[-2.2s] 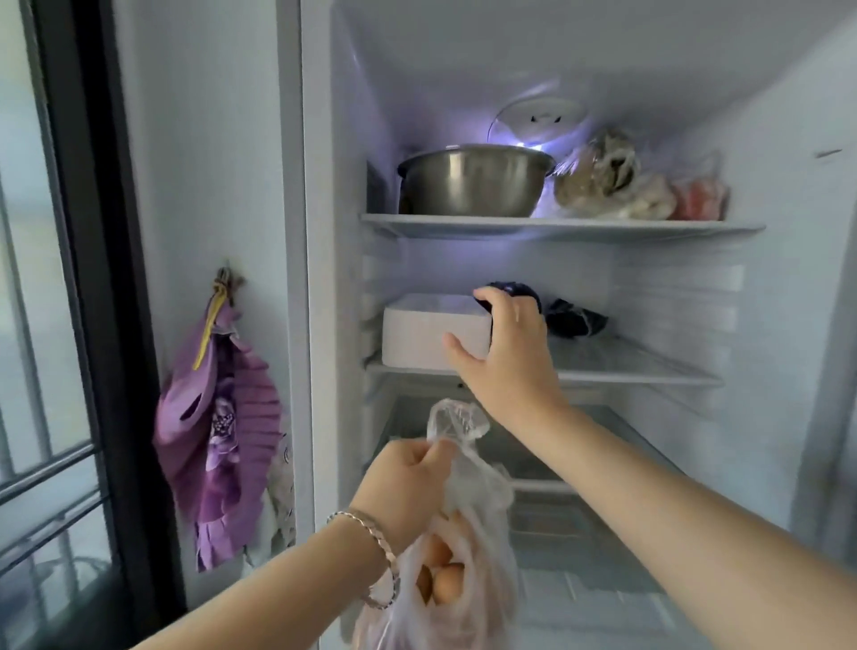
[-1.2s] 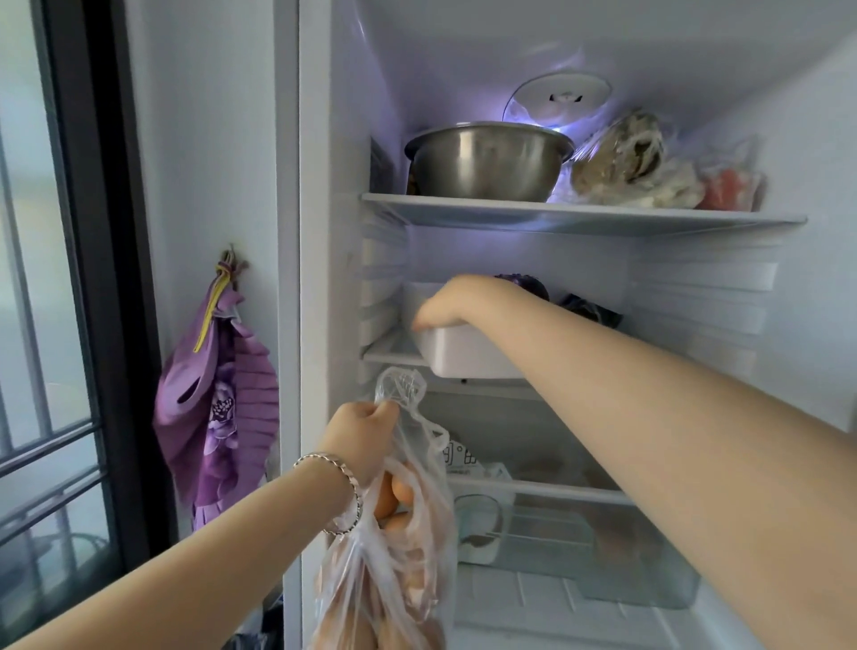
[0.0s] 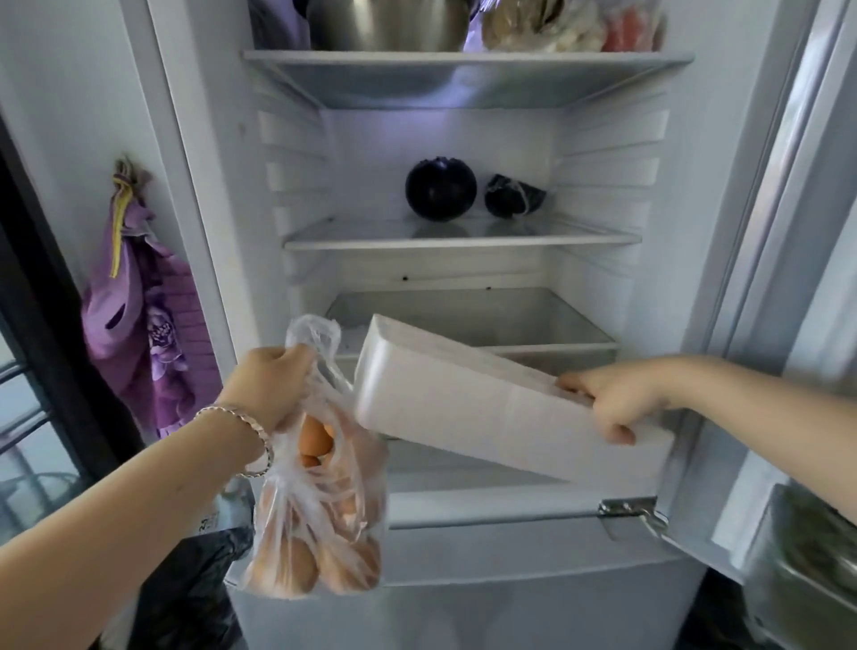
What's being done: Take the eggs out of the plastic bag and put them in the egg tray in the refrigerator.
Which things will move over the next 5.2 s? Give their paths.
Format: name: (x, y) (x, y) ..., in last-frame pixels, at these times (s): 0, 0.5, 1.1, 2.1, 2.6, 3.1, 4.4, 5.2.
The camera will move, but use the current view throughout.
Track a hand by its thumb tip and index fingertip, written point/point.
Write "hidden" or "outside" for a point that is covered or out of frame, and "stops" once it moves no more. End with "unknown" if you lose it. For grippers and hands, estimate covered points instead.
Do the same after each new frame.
white plastic egg tray: (509, 409) (497, 445) (506, 454) (512, 444) stops
clear plastic bag: (321, 472) (318, 486) (320, 479) (298, 523) (308, 516) (319, 517) (338, 502) (339, 502)
left hand: (304, 358)/(304, 376) (307, 378)/(308, 392) (307, 374)/(306, 386) (311, 399)/(295, 433) (326, 400)/(332, 431) (319, 408)/(331, 431) (327, 398)/(343, 413) (328, 399)/(344, 418)
right hand: (623, 461)/(559, 403) (574, 480)/(526, 415) (538, 494)/(517, 414) (327, 459)/(307, 463) (328, 467)/(326, 446) (342, 463)/(343, 457) (397, 429)/(411, 417) (416, 423)/(400, 419)

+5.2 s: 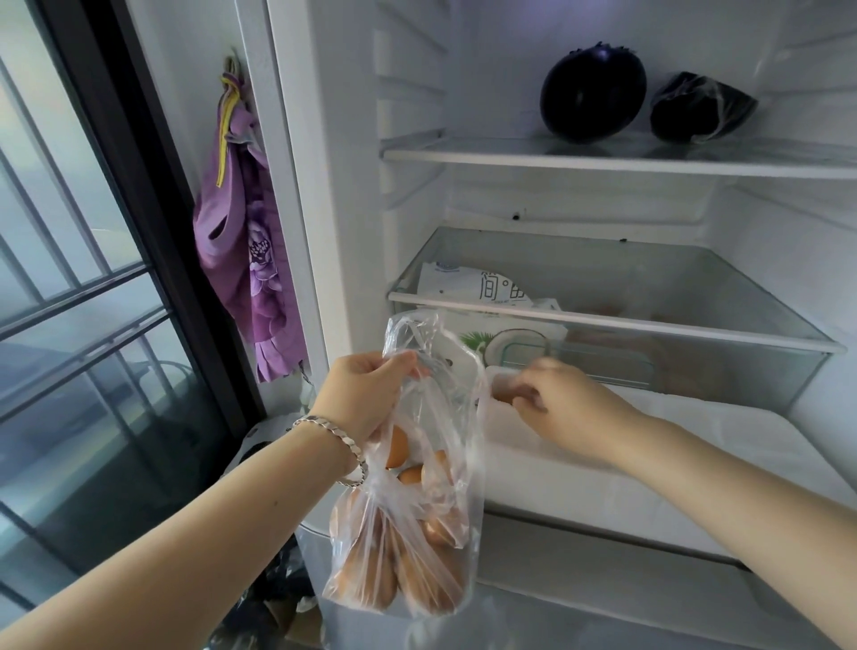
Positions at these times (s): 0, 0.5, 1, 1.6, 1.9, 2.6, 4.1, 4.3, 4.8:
clear plastic bag: (412, 476) (405, 475) (400, 472) (411, 474) (411, 474) (413, 479) (426, 480) stops
brown egg: hidden hidden hidden (573, 373) (566, 391) hidden (566, 406) stops
brown egg: hidden hidden hidden hidden hidden hidden (634, 379) (640, 387) (624, 404)
left hand: (413, 351)/(429, 378) (418, 351)/(430, 380) (406, 352)/(418, 380) (416, 354)/(425, 382) (409, 353)/(420, 382) (413, 356)/(423, 381) (431, 358)/(435, 379) (438, 358)/(441, 379) (431, 359)/(436, 379)
right hand: (513, 396)/(492, 386) (421, 438)/(398, 442) (365, 463)/(363, 415) (549, 395)/(553, 352) (553, 392)/(540, 375) (546, 378)/(520, 378) (621, 336)/(615, 359) (621, 389)/(625, 362) (605, 397)/(603, 386)

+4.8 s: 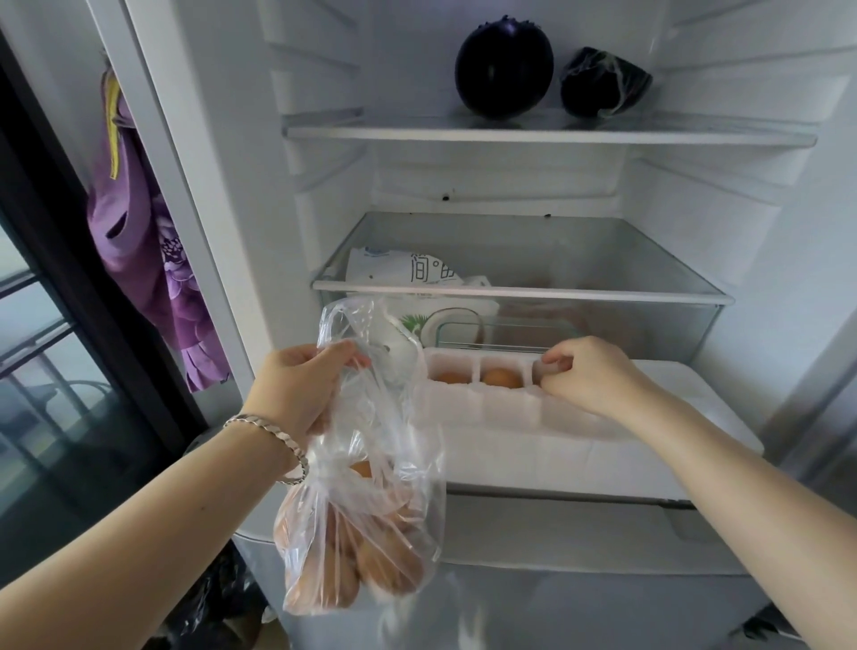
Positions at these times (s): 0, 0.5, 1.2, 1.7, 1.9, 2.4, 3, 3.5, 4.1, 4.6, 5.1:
clear plastic bag: (364, 466) (351, 466) (351, 468) (356, 465) (364, 463) (372, 461) (369, 461) (360, 465) (344, 473) (359, 461) (388, 469)
brown egg: hidden hidden hidden (484, 382) (602, 351) (605, 377) (604, 380) (609, 388) stops
left hand: (360, 345)/(367, 366) (352, 341)/(364, 365) (350, 348)/(362, 373) (352, 341)/(365, 360) (364, 337)/(381, 357) (370, 339)/(383, 358) (363, 339)/(376, 358) (366, 346)/(374, 369) (341, 351)/(360, 380) (343, 342)/(361, 372) (377, 328)/(395, 353)
right hand: (537, 366)/(535, 357) (381, 447)/(352, 470) (385, 484)/(392, 488) (463, 412)/(456, 370) (581, 363)/(595, 342) (591, 372)/(590, 368) (600, 377)/(591, 372) (361, 462)/(378, 482) (380, 521)/(352, 478) (363, 468)/(328, 442) (609, 339)/(635, 323)

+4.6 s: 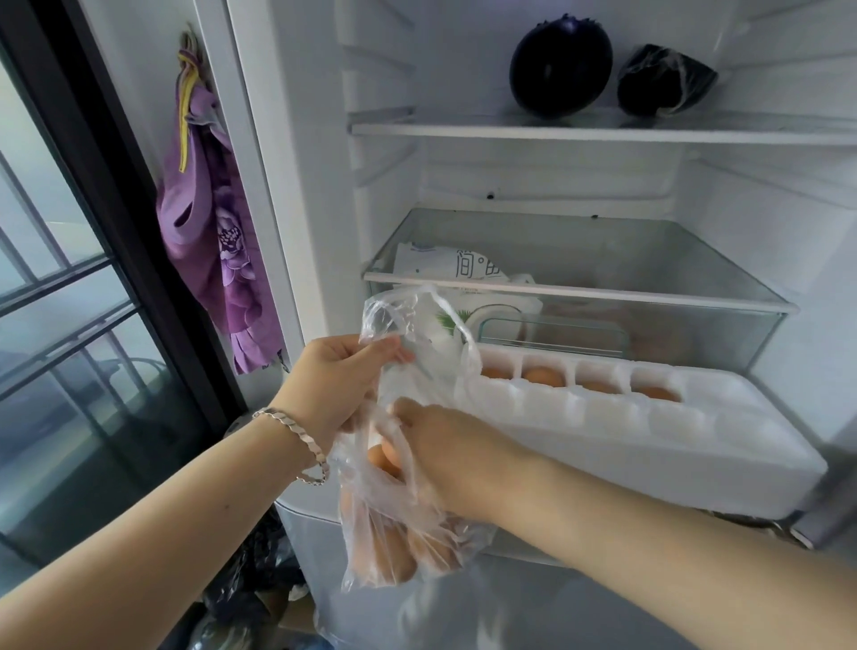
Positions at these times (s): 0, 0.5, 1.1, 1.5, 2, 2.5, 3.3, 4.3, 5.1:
clear plastic bag: (408, 445) (434, 455) (445, 445) (443, 442) (418, 454) (377, 454) (390, 440) (375, 389) (371, 375)
brown egg: hidden (703, 344) (713, 392) stops
left hand: (397, 330)/(414, 361) (428, 320)/(445, 344) (441, 320)/(453, 343) (437, 318)/(453, 343) (403, 310)/(416, 339) (375, 415)/(356, 361) (400, 376)/(379, 381) (369, 347)/(387, 374) (379, 337)/(396, 359)
right hand: (408, 453)/(376, 426) (662, 343)/(691, 328) (714, 383)/(723, 380) (508, 343)/(496, 294) (402, 364)/(406, 376) (458, 343)/(449, 368) (428, 333)/(419, 344) (435, 398)/(411, 399) (334, 409)/(343, 368)

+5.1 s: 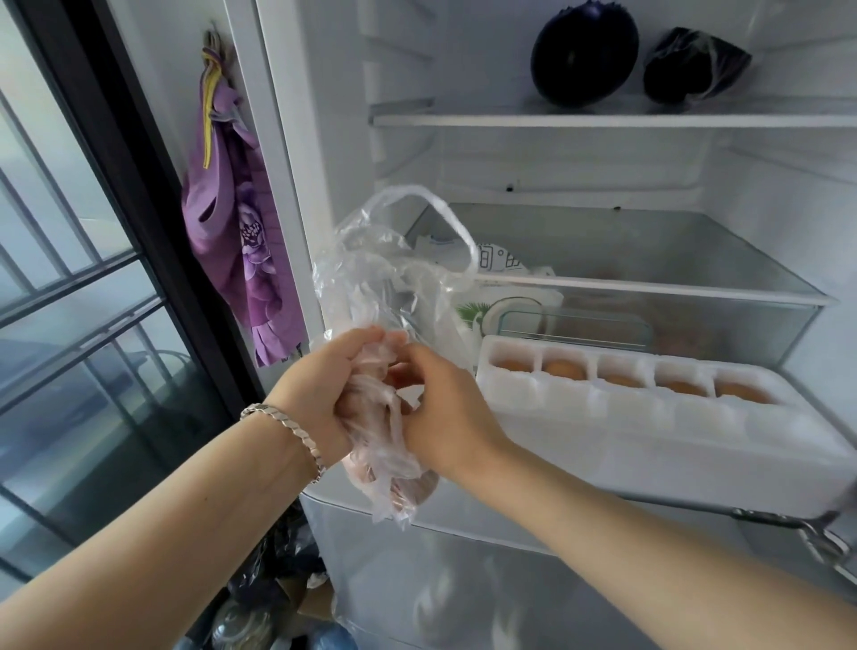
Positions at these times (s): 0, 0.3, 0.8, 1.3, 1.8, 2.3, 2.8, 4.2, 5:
clear plastic bag: (391, 365) (387, 367) (406, 369) (403, 364) (411, 367) (432, 363) (421, 371) (456, 377) (456, 363)
brown egg: (408, 377) (426, 372) (519, 381) (512, 389) (514, 397) stops
left hand: (399, 328)/(417, 349) (384, 322)/(390, 335) (396, 325)/(399, 336) (389, 318)/(399, 330) (396, 325)/(408, 339) (438, 325)/(450, 345) (421, 318)/(431, 338) (446, 320)/(452, 336) (454, 320)/(460, 344)
right hand: (354, 398)/(363, 358) (396, 404)/(411, 333) (496, 395)/(484, 356) (502, 391)/(488, 381) (509, 379)/(494, 386) (420, 417)/(407, 411) (402, 418)/(395, 426) (565, 396)/(553, 376) (431, 444)/(399, 377)

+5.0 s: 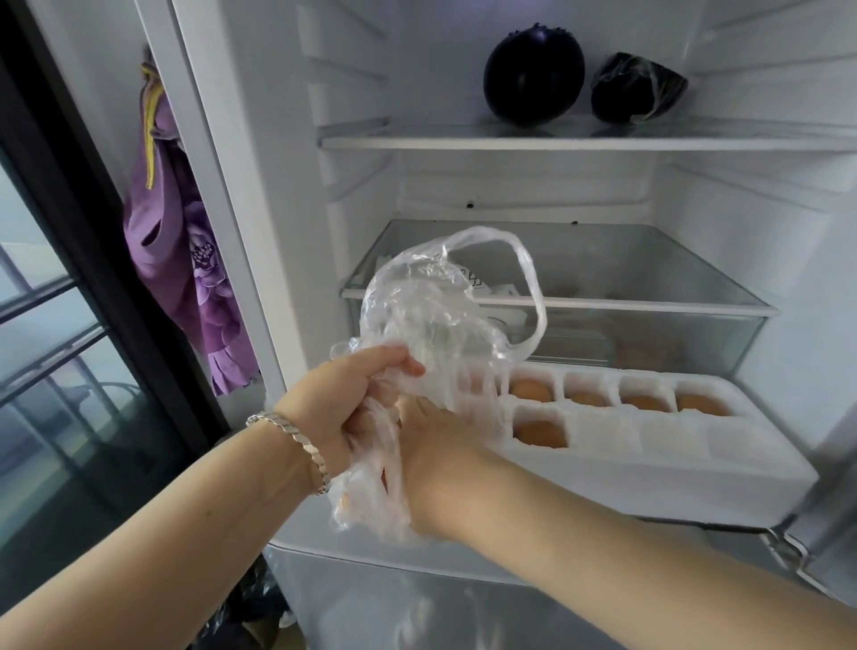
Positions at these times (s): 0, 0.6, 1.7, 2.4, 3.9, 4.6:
clear plastic bag: (418, 395) (413, 383) (396, 367) (387, 381) (425, 356) (442, 366)
brown egg: hidden hidden hidden hidden (593, 360) (674, 425)
left hand: (415, 349)/(421, 376) (399, 326)/(406, 344) (370, 314)/(370, 326) (380, 319)/(381, 339) (401, 302)/(408, 317) (421, 309)/(431, 325)
right hand: (397, 479)/(361, 408) (405, 448)/(387, 424) (581, 427)/(581, 415) (386, 429)/(375, 444) (544, 370)/(561, 353) (655, 416)/(650, 396)

